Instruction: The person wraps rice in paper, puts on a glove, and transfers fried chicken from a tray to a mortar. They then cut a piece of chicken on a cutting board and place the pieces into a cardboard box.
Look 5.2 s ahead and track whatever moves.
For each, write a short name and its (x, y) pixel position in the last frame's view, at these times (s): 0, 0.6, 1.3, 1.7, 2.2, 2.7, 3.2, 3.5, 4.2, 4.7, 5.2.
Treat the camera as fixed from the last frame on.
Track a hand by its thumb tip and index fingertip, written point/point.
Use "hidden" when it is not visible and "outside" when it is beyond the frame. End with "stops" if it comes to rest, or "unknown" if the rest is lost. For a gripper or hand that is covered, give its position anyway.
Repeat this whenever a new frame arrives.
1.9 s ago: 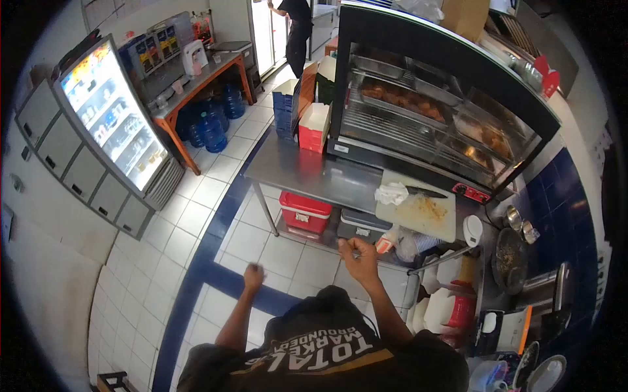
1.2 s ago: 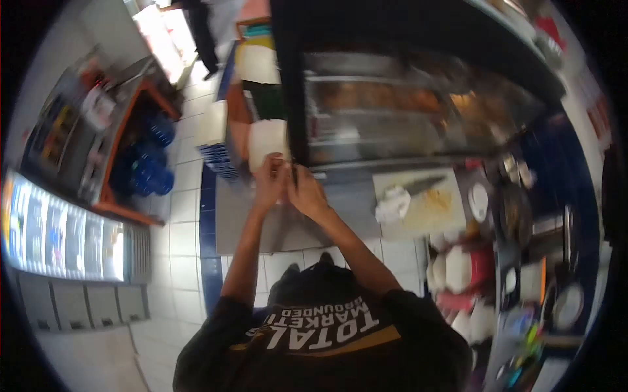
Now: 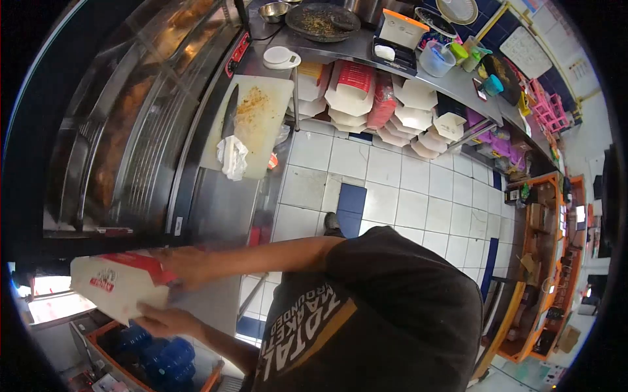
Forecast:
red and white cardboard box: (123, 284) (390, 108) (473, 102) (463, 92) hidden hidden hidden (460, 75) (460, 75) (460, 75) hidden
paper-wrapped rice portion: hidden hidden hidden hidden hidden hidden (397, 1) (465, 64) hidden hidden hidden
left hand: (138, 302)/(131, 297) (417, 131)/(413, 114) (398, 52)/(398, 48) (332, 22)/(330, 22) (231, 5)/(219, 3) unknown
right hand: (179, 289)/(154, 253) (404, 125)/(403, 116) (482, 97)/(477, 97) (468, 80)/(472, 81) (462, 67)/(467, 72) unknown

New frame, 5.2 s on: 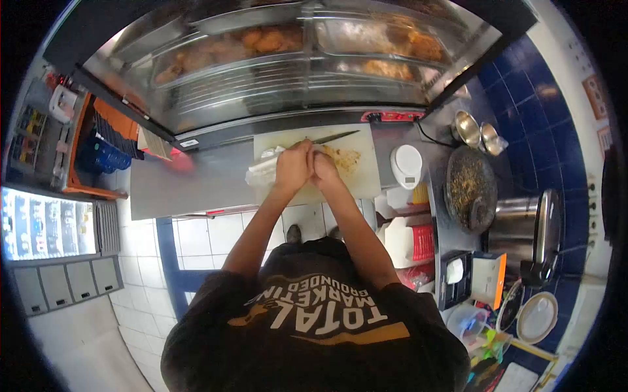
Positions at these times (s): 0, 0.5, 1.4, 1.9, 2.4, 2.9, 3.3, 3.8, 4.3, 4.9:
sliding glass door: (216, 73) (216, 73) (216, 73) (171, 77) (274, 34) (261, 32) (261, 32) (261, 32) (332, 40) (375, 37)
metal tray of fried chicken: (231, 54) (231, 54) (231, 54) (231, 54) (231, 54) (233, 51) (215, 68) (217, 75) (220, 67) (214, 89)
left hand: (312, 151)/(309, 150) (369, 179)/(372, 173) (243, 149)/(229, 133) (162, 112)/(143, 102) (225, 93)/(230, 75) (138, 135)/(137, 129) (152, 109)/(161, 106) (176, 108)/(182, 115) (179, 99)/(184, 106) (174, 141)/(182, 144)
right hand: (310, 150)/(302, 151) (370, 120)/(339, 118) (337, 132)/(335, 126) (303, 150)/(304, 144) (221, 127)/(221, 114) (161, 91)/(157, 87) (198, 120)/(186, 110) (245, 116)/(240, 107) (266, 91)/(268, 84) (307, 64)/(318, 68)

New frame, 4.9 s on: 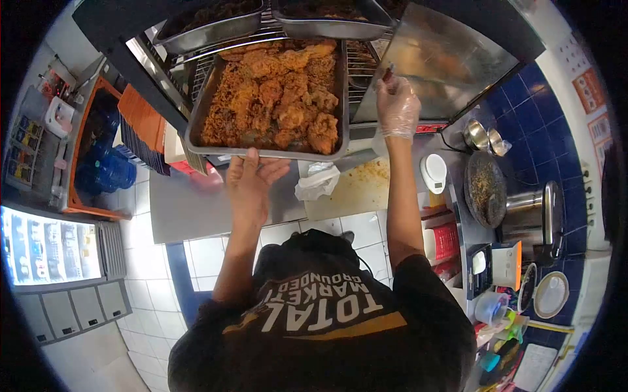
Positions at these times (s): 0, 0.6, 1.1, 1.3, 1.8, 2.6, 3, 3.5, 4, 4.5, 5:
metal tray of fried chicken: (270, 98) (288, 115) (291, 110) (296, 107) (299, 109) (292, 115) (287, 113) (296, 111) stops
fried chicken piece: hidden (281, 100) (292, 100) (291, 98) (470, 125) (486, 169) stops
fried chicken piece: hidden hidden hidden hidden hidden hidden (326, 127) (363, 84) (503, 164) (497, 165) (490, 166)
left hand: (250, 150)/(258, 155) (294, 184)/(304, 181) (301, 191)/(304, 180) (302, 189)/(310, 178) (305, 183)/(312, 168) (305, 176)/(313, 180) (314, 178)/(320, 178) (316, 179)/(321, 177) (305, 172)/(311, 173) (316, 179)/(318, 182) (327, 182)/(329, 177)
right hand: (381, 82)/(389, 87) (261, 119)/(277, 100) (258, 126)/(277, 102) (262, 125)/(277, 99) (472, 116)/(465, 111) (478, 133)/(487, 128) (341, 139)/(325, 131) (375, 82)/(364, 74) (499, 158)/(498, 159) (471, 129)/(477, 126) (309, 112)/(303, 104)

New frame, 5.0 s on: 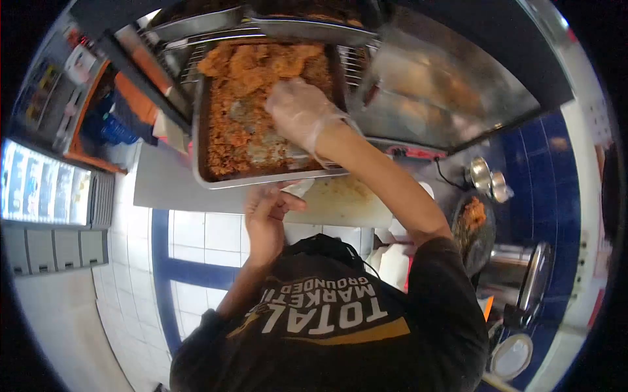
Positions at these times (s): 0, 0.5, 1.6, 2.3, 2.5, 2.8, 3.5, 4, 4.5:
metal tray of fried chicken: (270, 113) (292, 113) (279, 116) (275, 113) (275, 115) (293, 121) (273, 112) (285, 116) (280, 120)
long fried chicken piece: (285, 103) (465, 140) (469, 232) stops
fried chicken piece: hidden hidden hidden (319, 67) (317, 72) (377, 99) (483, 222) (484, 228) (484, 228)
left hand: (271, 191)/(277, 186) (267, 188)/(278, 181) (286, 190)/(292, 188) (273, 184)/(292, 190) (270, 184)/(291, 190) (268, 185)/(284, 189) (250, 188)/(260, 181) (261, 186)/(276, 191) (251, 185)/(267, 183)
right hand: (280, 115)/(277, 105) (485, 153)/(475, 136) (313, 129)/(317, 95) (298, 98)/(313, 80) (293, 109)/(311, 86) (374, 114)/(372, 100) (481, 215)/(485, 220) (311, 87)/(315, 80) (300, 90)/(316, 71)

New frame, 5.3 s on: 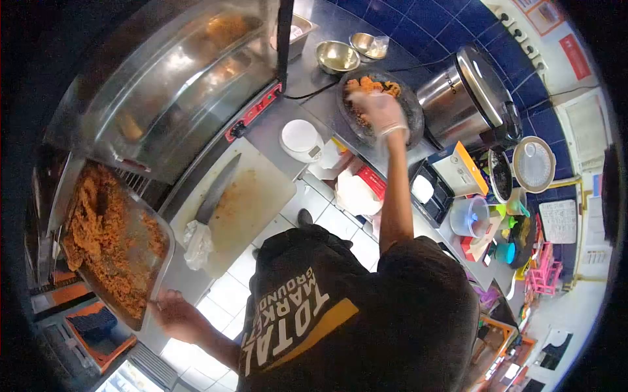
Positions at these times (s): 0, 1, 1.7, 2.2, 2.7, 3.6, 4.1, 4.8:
metal tray of fried chicken: (116, 243) (118, 268) (115, 276) (113, 276) (116, 265) (113, 254) (125, 227) (100, 252)
flat fried chicken piece: hidden (85, 248) (105, 272) (130, 285) stops
fried chicken piece: hidden hidden hidden (86, 214) (91, 227) (433, 197) (486, 251) hidden
left hand: (150, 303)/(151, 291) (161, 315)/(174, 312) (161, 317)/(176, 312) (161, 318)/(178, 308) (163, 315)/(180, 308) (143, 301)/(141, 291) (158, 258)/(155, 250) (141, 291)/(137, 287)
right hand: (356, 99)/(364, 105) (111, 229)/(91, 224) (120, 266)/(115, 251) (86, 257)/(87, 233) (87, 268)/(92, 245) (455, 200)/(441, 188) (493, 249)/(489, 248) (475, 246)/(476, 244)

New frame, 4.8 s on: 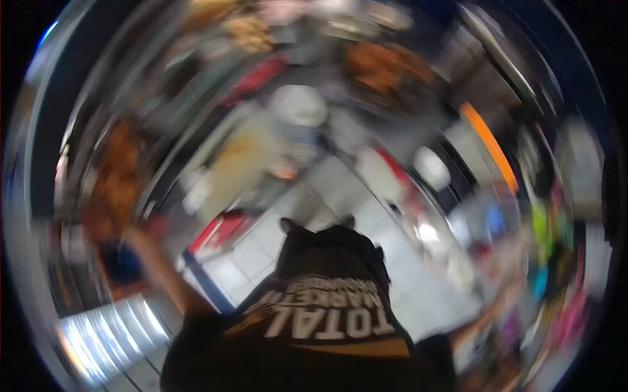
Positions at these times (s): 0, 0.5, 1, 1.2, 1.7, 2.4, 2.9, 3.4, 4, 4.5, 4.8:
metal tray of fried chicken: (116, 181) (118, 195) (115, 198) (117, 196) (117, 198) (112, 203) (119, 176) hidden hidden hidden hidden
fried chicken drumstick: (113, 195) (113, 195) (110, 195) (114, 196) (106, 184) (112, 175) (164, 149) (525, 278) (511, 245) (515, 246) (516, 252)
left hand: (139, 216)/(137, 213) (138, 224)/(145, 221) (137, 228)/(144, 228) (139, 228)/(146, 228) (137, 231)/(144, 229) (128, 233)/(135, 232) (119, 221)/(124, 215) (134, 182)/(137, 175) (169, 164)/(171, 160) (170, 159)/(171, 157) (132, 176)/(131, 176)
right hand: (497, 260)/(500, 258) (148, 191)/(134, 153) (117, 201)/(123, 179) (120, 201)/(121, 179) (109, 184)/(115, 167) (118, 172)/(119, 161) (176, 157)/(184, 137) (523, 284)/(526, 282) (514, 245)/(516, 245) (517, 251)/(518, 255) (533, 282)/(529, 272)

